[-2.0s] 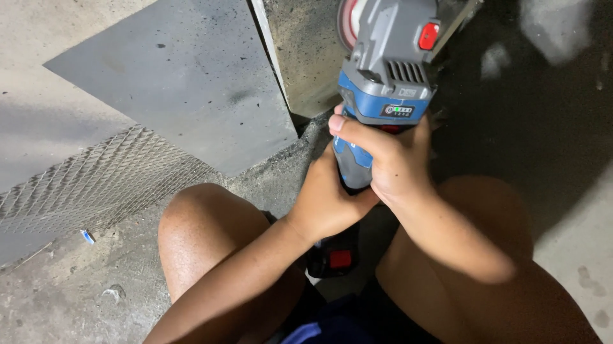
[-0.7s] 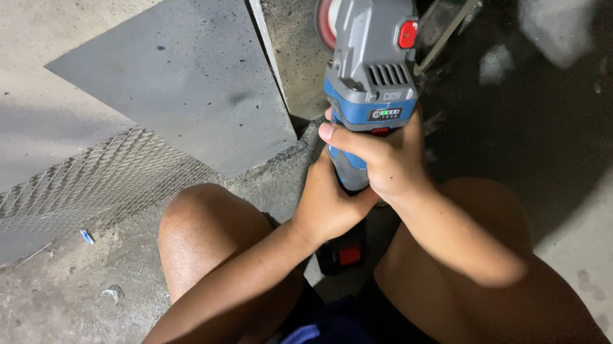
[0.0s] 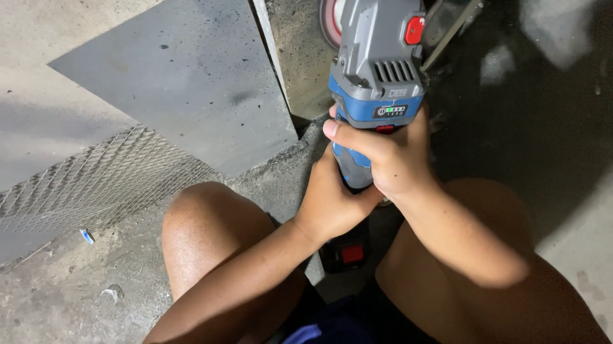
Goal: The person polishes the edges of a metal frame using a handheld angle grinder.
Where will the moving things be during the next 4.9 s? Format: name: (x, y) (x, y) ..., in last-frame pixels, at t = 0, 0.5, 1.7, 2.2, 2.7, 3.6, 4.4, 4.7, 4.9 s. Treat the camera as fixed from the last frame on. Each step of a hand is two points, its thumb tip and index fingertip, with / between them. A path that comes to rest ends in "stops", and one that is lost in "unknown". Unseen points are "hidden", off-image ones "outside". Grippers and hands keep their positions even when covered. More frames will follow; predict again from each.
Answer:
blue and gray angle grinder: (370, 112) (389, 115) (376, 115) (388, 121) (381, 118) (385, 117) (389, 118) (395, 121) (395, 119)
left hand: (391, 182)/(367, 151) (401, 195)/(377, 163) (393, 183)/(369, 153) (394, 196)/(375, 166) (391, 188)/(368, 160) (395, 188)/(374, 159) (390, 192)/(370, 163) (392, 199)/(373, 169) (391, 196)/(371, 168)
right hand: (320, 129)/(340, 109) (341, 128)/(362, 114) (327, 128)/(349, 112) (340, 133)/(361, 118) (332, 132)/(354, 114) (336, 133)/(357, 109) (338, 134)/(360, 110) (363, 135)/(372, 108) (340, 132)/(368, 111)

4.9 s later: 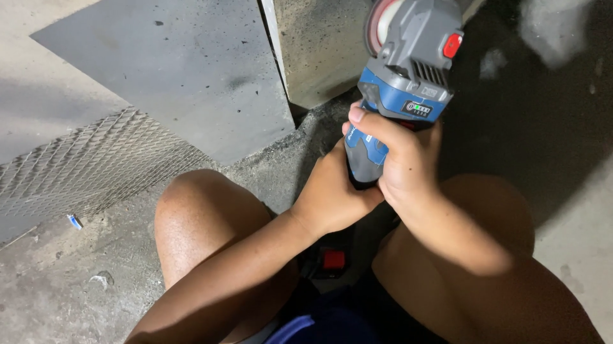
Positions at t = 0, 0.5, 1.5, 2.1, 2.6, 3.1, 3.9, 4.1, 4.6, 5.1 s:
blue and gray angle grinder: (396, 107) (388, 108) (384, 99) (380, 102) (381, 102) (385, 88) (382, 83) (390, 102) (388, 99) (392, 102)
left hand: (388, 186)/(369, 158) (383, 187)/(362, 154) (379, 181)/(361, 147) (378, 180)/(360, 146) (383, 178)/(361, 146) (381, 172)/(358, 137) (378, 171)/(363, 134) (389, 186)/(368, 153) (390, 177)/(368, 146) (384, 184)/(367, 152)
right hand: (340, 118)/(368, 97) (334, 117)/(360, 97) (330, 110)/(356, 91) (327, 112)/(354, 92) (331, 109)/(352, 92) (331, 103)/(352, 79) (345, 101)/(355, 69) (340, 113)/(361, 98) (335, 107)/(358, 93) (343, 110)/(364, 101)

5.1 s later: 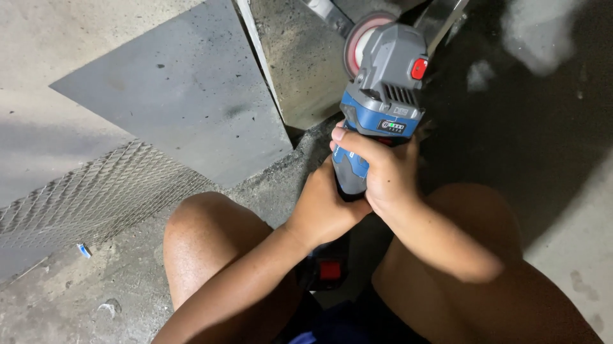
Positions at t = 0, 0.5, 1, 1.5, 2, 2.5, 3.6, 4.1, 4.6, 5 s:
blue and gray angle grinder: (374, 124) (364, 117) (371, 122) (380, 127) (369, 118) (362, 113) (373, 127) (375, 127) (376, 124) (383, 129)
left hand: (374, 200)/(357, 170) (377, 190)/(355, 159) (380, 197)/(357, 165) (381, 197)/(361, 173) (377, 192)/(356, 161) (376, 183)/(356, 153) (385, 199)/(364, 169) (386, 198)/(366, 168) (386, 197)/(365, 167) (387, 200)/(368, 173)
right hand: (329, 134)/(348, 124) (315, 131)/(336, 112) (327, 137)/(343, 119) (333, 137)/(353, 122) (320, 132)/(342, 112) (315, 130)/(332, 114) (330, 139)/(348, 126) (331, 138)/(351, 123) (329, 139)/(350, 119) (337, 139)/(358, 124)

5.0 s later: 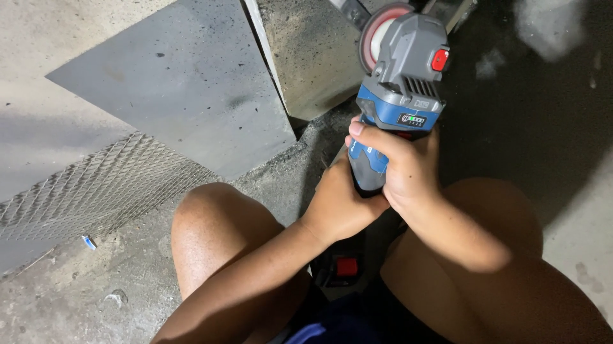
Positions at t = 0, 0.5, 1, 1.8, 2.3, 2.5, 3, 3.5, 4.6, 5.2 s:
blue and gray angle grinder: (393, 118) (379, 109) (386, 116) (384, 114) (388, 120) (381, 114) (385, 120) (369, 112) (377, 101) (380, 99)
left hand: (396, 193)/(376, 165) (393, 183)/(367, 153) (394, 190)/(372, 161) (396, 188)/(372, 157) (394, 194)/(371, 165) (394, 189)/(367, 158) (387, 195)/(366, 165) (379, 190)/(358, 152) (381, 182)/(360, 146) (386, 182)/(361, 146)
right hand: (344, 129)/(367, 113) (329, 126)/(350, 106) (340, 129)/(357, 114) (336, 129)/(357, 112) (339, 131)/(361, 113) (334, 128)/(353, 111) (346, 130)/(361, 120) (319, 122)/(344, 110) (326, 111)/(347, 95) (327, 114)/(351, 93)

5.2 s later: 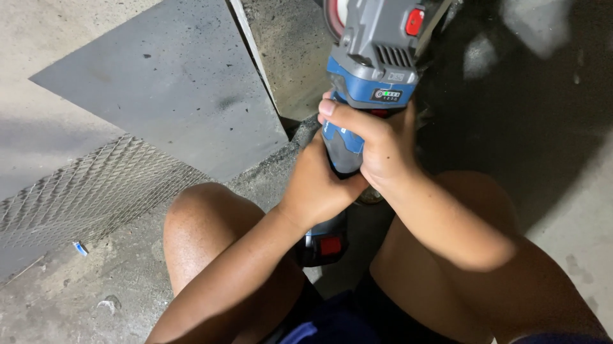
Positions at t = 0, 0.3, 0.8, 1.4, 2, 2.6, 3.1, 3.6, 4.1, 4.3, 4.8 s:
blue and gray angle grinder: (365, 95) (379, 105) (383, 110) (381, 114) (381, 114) (381, 114) (375, 112) (375, 117) (358, 112) (350, 103) (365, 115)
left hand: (374, 176)/(350, 143) (378, 183)/(356, 155) (379, 189)/(360, 158) (378, 189)/(360, 162) (378, 189)/(360, 164) (380, 190)/(361, 165) (383, 186)/(359, 157) (378, 190)/(360, 163) (378, 184)/(357, 150) (372, 177)/(348, 142) (383, 190)/(360, 159)
right hand: (312, 109)/(336, 89) (329, 122)/(350, 102) (335, 118)/(358, 105) (331, 124)/(357, 109) (334, 123)/(355, 108) (332, 126)/(355, 110) (327, 126)/(348, 109) (325, 128)/(349, 112) (309, 122)/(330, 111) (296, 121)/(319, 106) (320, 129)/(336, 115)

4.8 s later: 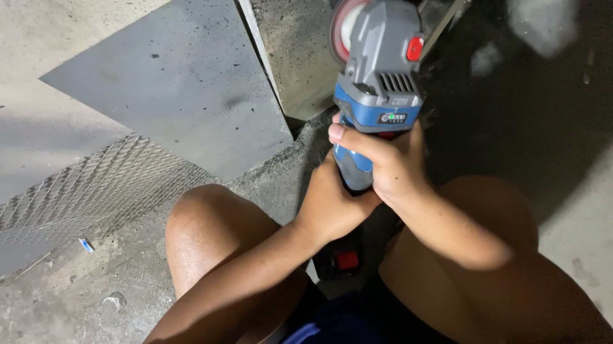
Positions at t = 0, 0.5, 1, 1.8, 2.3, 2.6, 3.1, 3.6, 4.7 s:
blue and gray angle grinder: (373, 118) (388, 123) (383, 115) (389, 117) (387, 106) (391, 105) (384, 109) (383, 112) (390, 114)
left hand: (390, 193)/(367, 161) (393, 196)/(372, 174) (388, 191)/(366, 162) (387, 194)/(367, 166) (392, 184)/(371, 157) (388, 186)/(371, 159) (392, 186)/(367, 157) (397, 190)/(369, 161) (397, 191)/(373, 168)
right hand: (328, 132)/(344, 117) (346, 133)/(364, 121) (333, 129)/(358, 111) (342, 127)/(363, 114) (337, 122)/(363, 99) (339, 120)/(365, 99) (332, 124)/(356, 101) (332, 127)/(352, 113) (340, 129)/(368, 104)

